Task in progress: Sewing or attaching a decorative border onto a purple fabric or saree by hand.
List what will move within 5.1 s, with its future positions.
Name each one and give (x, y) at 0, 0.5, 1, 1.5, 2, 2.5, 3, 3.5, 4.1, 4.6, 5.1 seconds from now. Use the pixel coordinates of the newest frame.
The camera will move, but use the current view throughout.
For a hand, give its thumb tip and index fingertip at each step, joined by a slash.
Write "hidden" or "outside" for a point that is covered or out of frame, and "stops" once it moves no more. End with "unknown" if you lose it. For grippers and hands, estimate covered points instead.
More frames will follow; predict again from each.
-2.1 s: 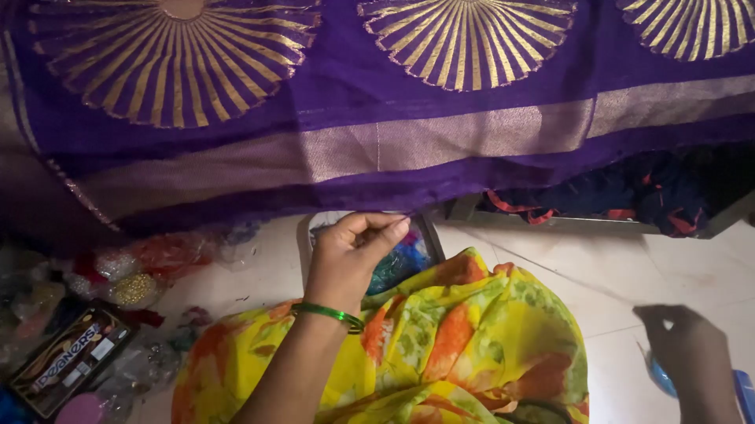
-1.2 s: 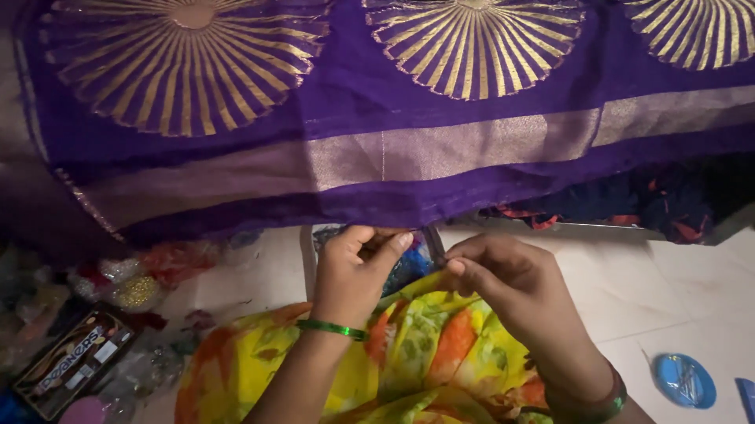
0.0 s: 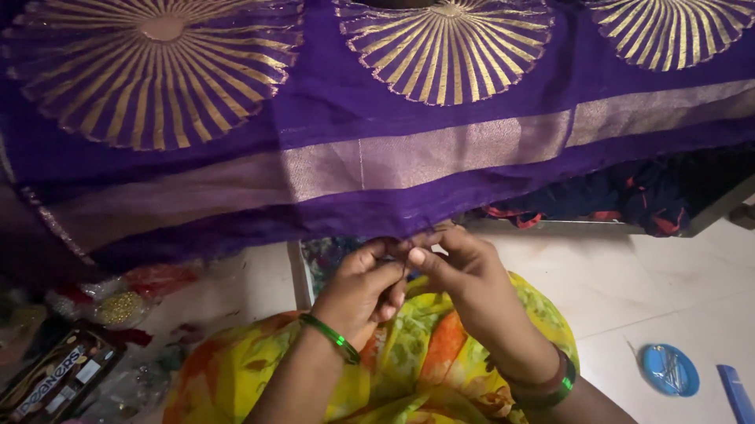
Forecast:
needle with purple thread: (405, 261) (420, 240) (423, 239) (398, 237) (424, 243) (426, 252) (425, 259) (438, 260) (414, 243) (397, 237) (414, 245)
left hand: (403, 263)/(409, 256) (416, 251)/(415, 233) (414, 257)/(407, 248) (394, 246)/(392, 244) (422, 253)/(417, 249) (411, 258)/(408, 256) (406, 260)/(406, 262) (408, 280)/(431, 256) (403, 261)/(398, 256) (394, 242)/(382, 242) (408, 251)/(404, 246)
right hand: (417, 255)/(406, 247) (438, 259)/(430, 244) (455, 235)/(445, 215) (418, 255)/(398, 237) (447, 257)/(443, 235) (441, 264)/(437, 257) (451, 260)/(441, 256) (453, 275)/(448, 267) (424, 256)/(435, 220) (413, 242)/(407, 226) (429, 263)/(423, 244)

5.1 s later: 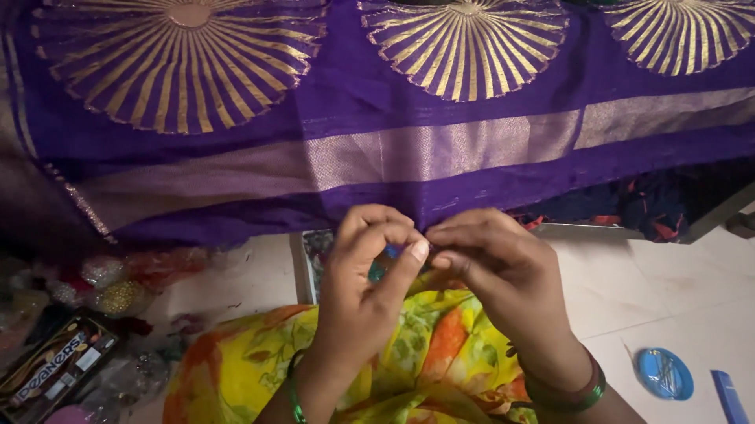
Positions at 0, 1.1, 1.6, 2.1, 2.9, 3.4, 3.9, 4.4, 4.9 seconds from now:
black-handled metal scissors: hidden hidden hidden (534, 415) (546, 307) (516, 293) (526, 296) (508, 327) (487, 366)
needle with purple thread: (426, 241) (426, 268) (396, 238) (396, 235) (394, 231) (382, 246) (382, 248) (458, 327) (501, 265)
left hand: (421, 246)/(416, 242) (394, 229)/(393, 232) (395, 226)/(393, 230) (399, 226)/(401, 228) (394, 237)/(393, 238) (383, 249)/(384, 247) (376, 249)/(376, 249) (446, 313)/(445, 317) (373, 289)/(373, 291)
right hand: (440, 259)/(434, 241) (466, 293)/(460, 293) unknown

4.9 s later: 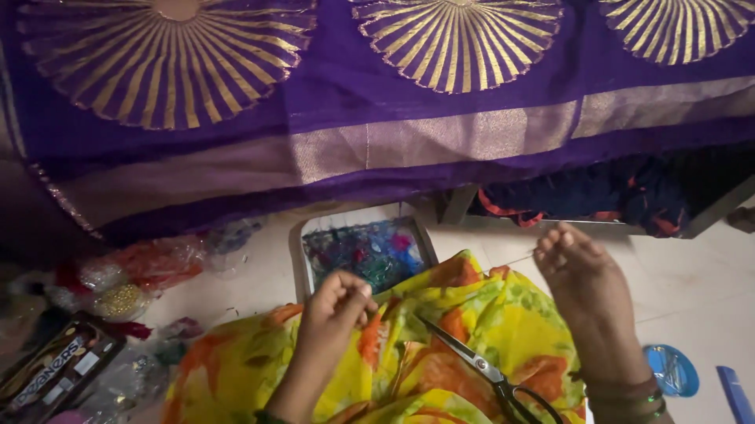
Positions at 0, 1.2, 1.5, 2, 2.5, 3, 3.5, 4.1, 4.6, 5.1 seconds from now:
needle with purple thread: (495, 266) (401, 241) (403, 247) (398, 247) (397, 247) (405, 244) (385, 238) (422, 298) (489, 300) (496, 298)
purple saree with gold motifs: (373, 120) (364, 129) (363, 129) (364, 130) (364, 127) (362, 126) (364, 125) (368, 130) (380, 129) (387, 128)
left hand: (368, 292)/(368, 294) (386, 236)/(387, 237) (389, 246)/(390, 239) (386, 247)/(387, 237) (383, 246)/(381, 247) (388, 248)/(388, 244) (385, 248)/(386, 240) (384, 238)/(387, 242) (403, 231)/(397, 224) (414, 227)/(418, 230)
right hand: (568, 238)/(561, 228) (406, 237)/(401, 224) (411, 248)/(410, 240) (405, 252)/(405, 242) (403, 249)/(403, 241) (407, 249)/(410, 236) (400, 251)/(397, 229) (443, 324)/(441, 313) (535, 353)/(526, 346) (554, 352)/(552, 345)

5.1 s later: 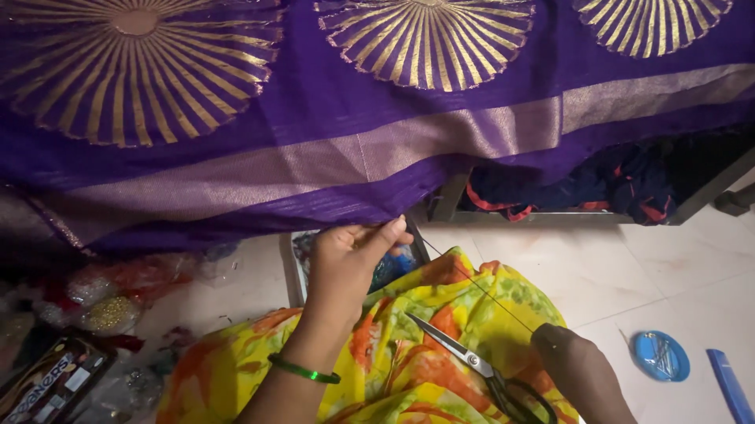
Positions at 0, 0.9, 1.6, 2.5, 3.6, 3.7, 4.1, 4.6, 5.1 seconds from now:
needle with purple thread: (484, 292) (486, 297) (420, 263) (353, 244) (381, 252) (383, 251) (378, 253) (393, 243) (401, 239)
left hand: (397, 224)/(402, 227) (395, 240)/(395, 236) (378, 248)/(383, 247) (359, 251)/(362, 242) (367, 248)/(372, 239) stops
right hand: (540, 343)/(538, 337) (548, 352)/(538, 344) (463, 270)/(450, 257) (375, 260)/(349, 226) (393, 267)/(399, 238) (399, 261)/(403, 233) (391, 268)/(389, 246) (411, 247)/(402, 234) (425, 248)/(419, 237)

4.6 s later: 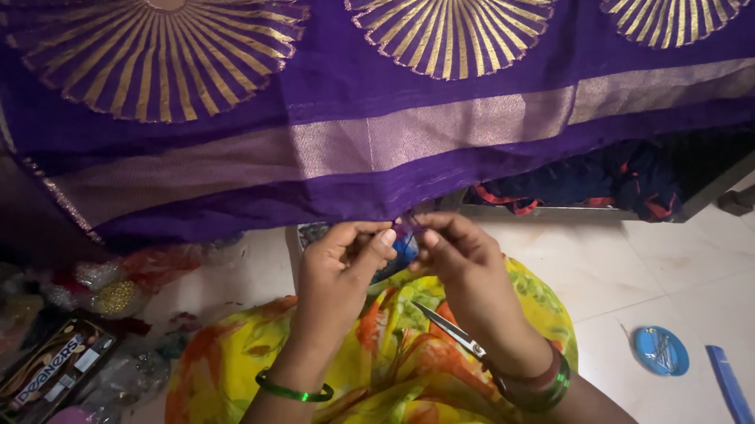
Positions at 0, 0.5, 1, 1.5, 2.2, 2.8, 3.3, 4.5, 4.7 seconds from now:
needle with purple thread: (410, 232) (419, 228) (475, 215) (541, 229) (563, 252) (402, 279) (390, 270) (398, 232) (391, 233)
purple saree with gold motifs: (374, 113) (372, 113) (371, 114) (369, 115) (370, 116) (373, 123) (376, 137) (382, 129) (381, 128)
left hand: (390, 237)/(389, 229) (389, 235)/(390, 227) (390, 234)/(391, 230) (381, 229)/(379, 223) (372, 223)/(366, 214) (396, 241)/(406, 239) (377, 242)/(384, 245) (397, 244)/(391, 241) (390, 240)/(383, 237)
right hand: (428, 237)/(418, 224) (443, 237)/(437, 226) (562, 210)/(556, 207) (715, 250)/(714, 246) (751, 298)/(749, 298) (461, 270)/(450, 260) (406, 239)/(402, 239) (413, 235)/(410, 202) (403, 238)/(404, 211)

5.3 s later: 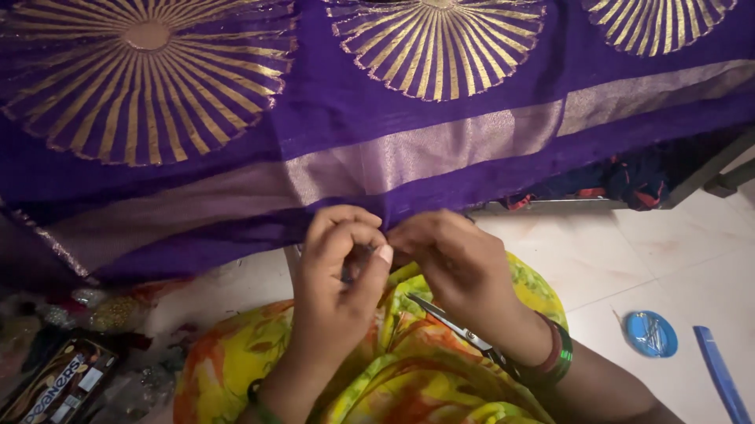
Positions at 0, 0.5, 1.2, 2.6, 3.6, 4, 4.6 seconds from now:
needle with purple thread: (388, 243) (402, 259) (398, 256) (447, 247) (399, 245) (395, 242) (407, 247)
left hand: (384, 251)/(378, 246) (395, 267)/(390, 265) (390, 263)/(385, 262) (429, 285)/(438, 246) (395, 257)/(387, 251) (391, 248)/(379, 239) (395, 254)/(395, 246)
right hand: (410, 250)/(401, 236) (413, 268)/(412, 262) (410, 262)/(407, 254) (459, 265)/(463, 255) (408, 255)/(407, 245) (406, 244)/(402, 227) (425, 248)/(423, 236)

